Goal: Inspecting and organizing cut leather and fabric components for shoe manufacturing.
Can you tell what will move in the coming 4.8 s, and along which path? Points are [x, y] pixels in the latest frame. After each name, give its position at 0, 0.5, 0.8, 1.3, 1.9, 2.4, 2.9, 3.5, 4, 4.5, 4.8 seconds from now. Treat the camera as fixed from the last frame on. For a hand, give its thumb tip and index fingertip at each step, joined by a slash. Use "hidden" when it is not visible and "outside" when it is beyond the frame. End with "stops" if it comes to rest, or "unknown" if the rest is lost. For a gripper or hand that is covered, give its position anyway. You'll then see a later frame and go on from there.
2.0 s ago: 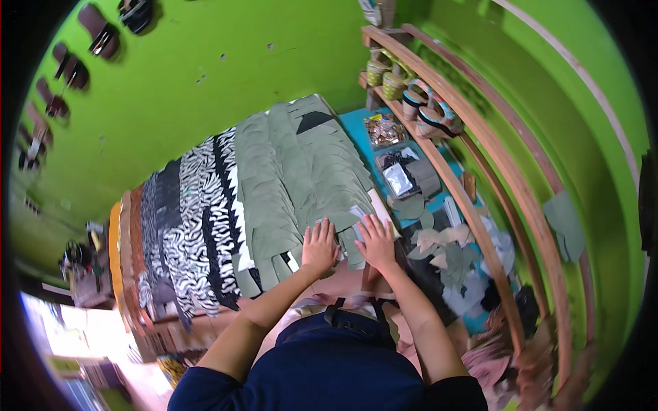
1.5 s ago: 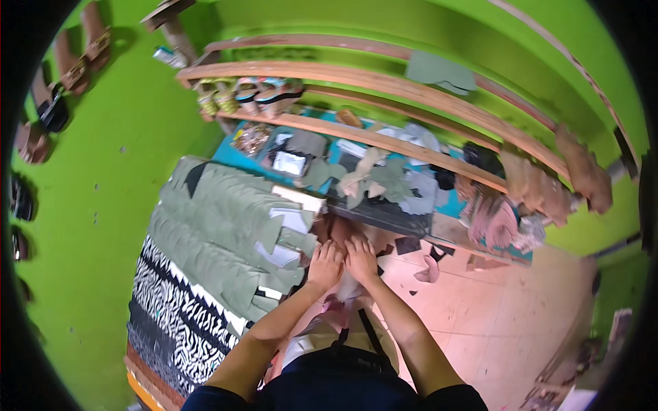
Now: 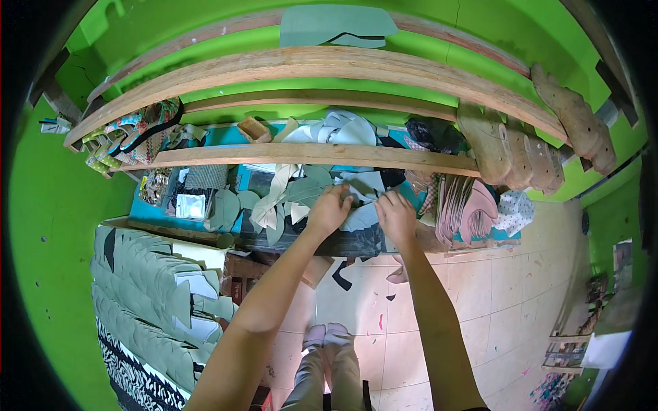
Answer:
gray U-shaped lining piece: [361, 216] [344, 227] [317, 230] [300, 232] [236, 236] [212, 278] [186, 299] [200, 285] stops
green rounded leather piece: hidden hidden hidden [334, 204] [263, 258] [230, 276] [191, 298] [164, 309] [182, 305] [182, 304] hidden
left hand: [349, 201]/[347, 189] [338, 221]/[334, 222] [301, 225]/[294, 226] [292, 227]/[283, 232] [234, 235]/[234, 234] [213, 294]/[217, 297] [195, 317]/[199, 321] [176, 309]/[176, 307] [188, 317]/[188, 318] [192, 318]/[185, 317] [211, 313]/[189, 307]
right hand: [380, 204]/[383, 204] [364, 227]/[363, 221] [354, 205]/[361, 202] [348, 200]/[351, 204] [277, 244]/[275, 241] [233, 250]/[235, 248] [195, 277]/[202, 277] [170, 290]/[172, 291] [193, 283]/[195, 276] [197, 284]/[197, 278] [205, 304]/[185, 295]

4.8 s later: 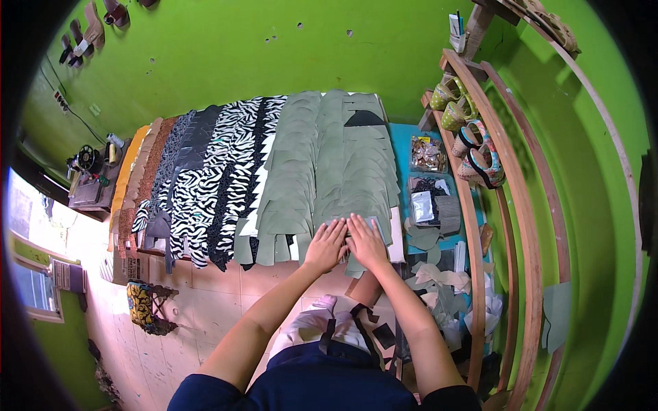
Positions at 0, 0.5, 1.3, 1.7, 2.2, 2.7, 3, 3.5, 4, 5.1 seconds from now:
gray U-shaped lining piece: hidden hidden [435, 334] [435, 334] [435, 345] [418, 330] [407, 312] [405, 308] [388, 317] [362, 228]
green rounded leather piece: hidden hidden hidden hidden hidden hidden hidden [435, 322] [421, 340] hidden
left hand: [345, 245]/[345, 224] [341, 250]/[344, 229] [390, 339]/[392, 334] [411, 348]/[423, 344] [448, 339]/[465, 330] [416, 322]/[413, 320] [413, 303]/[410, 299] [407, 300]/[406, 296] [389, 315]/[393, 309] [340, 226]/[335, 222]
right hand: [351, 238]/[354, 219] [349, 250]/[352, 229] [395, 355]/[398, 353] [423, 348]/[428, 354] [439, 353]/[442, 352] [426, 336]/[428, 333] [436, 330]/[434, 333] [439, 328]/[439, 327] [421, 336]/[425, 328] [372, 234]/[377, 227]

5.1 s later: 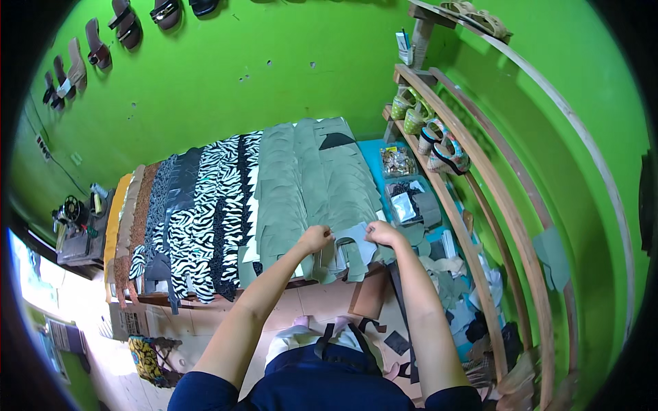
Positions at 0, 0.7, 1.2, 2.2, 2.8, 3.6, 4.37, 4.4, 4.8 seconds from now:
green rounded leather piece: hidden [341, 219] [337, 227] [343, 234] stops
left hand: [334, 237]/[329, 235] [348, 228]/[339, 217] [326, 231]/[321, 231] [334, 256]/[337, 243] [351, 244]/[352, 237] [393, 317]/[396, 310] [431, 330]/[445, 322] [433, 329]/[447, 320] [449, 331]/[451, 323]
right hand: [364, 239]/[367, 233] [354, 229]/[333, 202] [345, 230]/[347, 229] [353, 243]/[351, 240] [399, 245]/[400, 240] [422, 354]/[424, 353] [446, 331]/[448, 332] [448, 331]/[450, 332] [457, 329]/[460, 325]

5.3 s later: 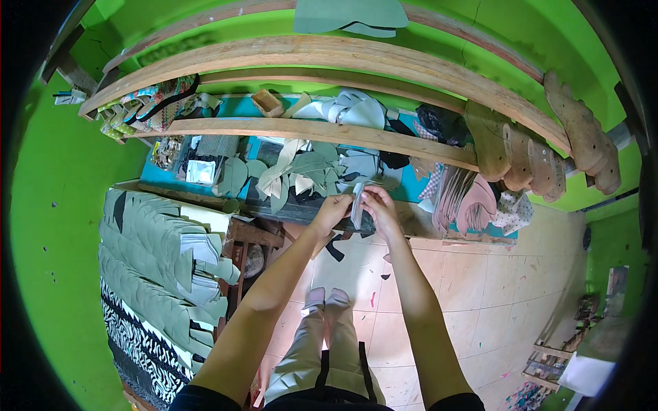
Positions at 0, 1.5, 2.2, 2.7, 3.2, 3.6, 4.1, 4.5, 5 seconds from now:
gray U-shaped lining piece: [357, 206] [285, 207] [286, 210] [256, 267] [203, 270] [199, 256] [201, 246] stops
green rounded leather piece: hidden [324, 184] hidden hidden hidden hidden [186, 257] [179, 263] [190, 264]
left hand: [355, 199]/[360, 202] [283, 198]/[284, 203] [283, 212]/[291, 214] [250, 276]/[249, 271] [197, 289]/[194, 288] [192, 277]/[192, 279] [191, 254]/[192, 255] [182, 265]/[187, 266] [192, 275]/[193, 277]
right hand: [366, 194]/[366, 188] [333, 191]/[341, 192] [294, 213]/[284, 195] [245, 244]/[250, 246] [208, 252]/[214, 243] [204, 239]/[210, 229] [187, 237]/[180, 236] [193, 262]/[195, 257] [195, 253]/[195, 245]

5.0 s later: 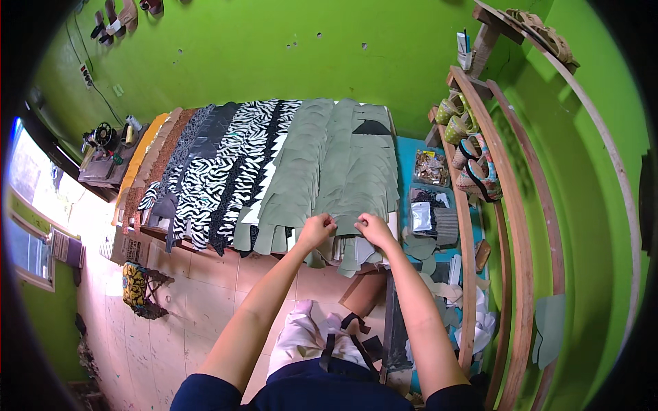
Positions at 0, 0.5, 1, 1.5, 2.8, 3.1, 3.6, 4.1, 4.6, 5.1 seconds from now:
pale gray curved lining piece: [431, 358] [431, 358] [431, 358] [431, 358] [431, 358] [434, 361] [426, 343] [425, 340] [426, 358] [408, 359]
light blue-gray fabric cutout: hidden hidden hidden hidden hidden hidden hidden [431, 331] [431, 336] [446, 324]
left hand: [336, 225]/[332, 224] [340, 235]/[341, 218] [342, 250]/[342, 227] [325, 246]/[328, 228] [395, 339]/[403, 334] [406, 342]/[417, 338] [431, 334]/[437, 324] [427, 342]/[424, 343] [438, 335]/[436, 339] [409, 361]/[413, 362]

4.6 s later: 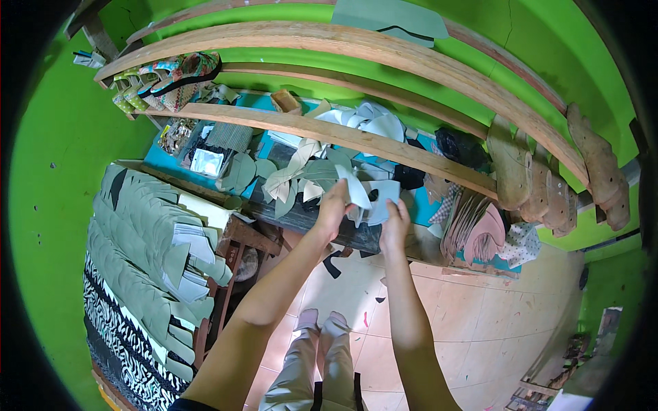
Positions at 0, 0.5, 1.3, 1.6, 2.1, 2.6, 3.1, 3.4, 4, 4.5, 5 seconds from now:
pale gray curved lining piece: [382, 199] [374, 224] [297, 216] [287, 225] [285, 245] [223, 317] [161, 266] [163, 252] [149, 259] stops
light blue-gray fabric cutout: [353, 187] [342, 165] [342, 165] [342, 165] [342, 165] hidden hidden hidden hidden hidden hidden
green leather piece with beige back: hidden hidden [325, 190] [323, 192] [327, 202] [260, 271] [216, 236] [213, 223] [154, 246] [171, 254] [180, 248]
left hand: [347, 180]/[357, 183] [374, 224]/[379, 219] [289, 218]/[284, 214] [293, 221]/[288, 217] [286, 237]/[282, 232] [230, 282]/[230, 273] [185, 270]/[184, 267] [178, 259]/[177, 258] [142, 250]/[158, 243] [164, 261]/[166, 262] [179, 263]/[169, 264]
right hand: [390, 200]/[388, 195] [394, 213]/[388, 210] [332, 191]/[333, 189] [329, 188]/[331, 186] [326, 198]/[329, 196] [234, 272]/[229, 274] [196, 240]/[209, 233] [190, 228]/[199, 221] [157, 229]/[155, 235] [172, 243]/[177, 239] [187, 243]/[181, 226]

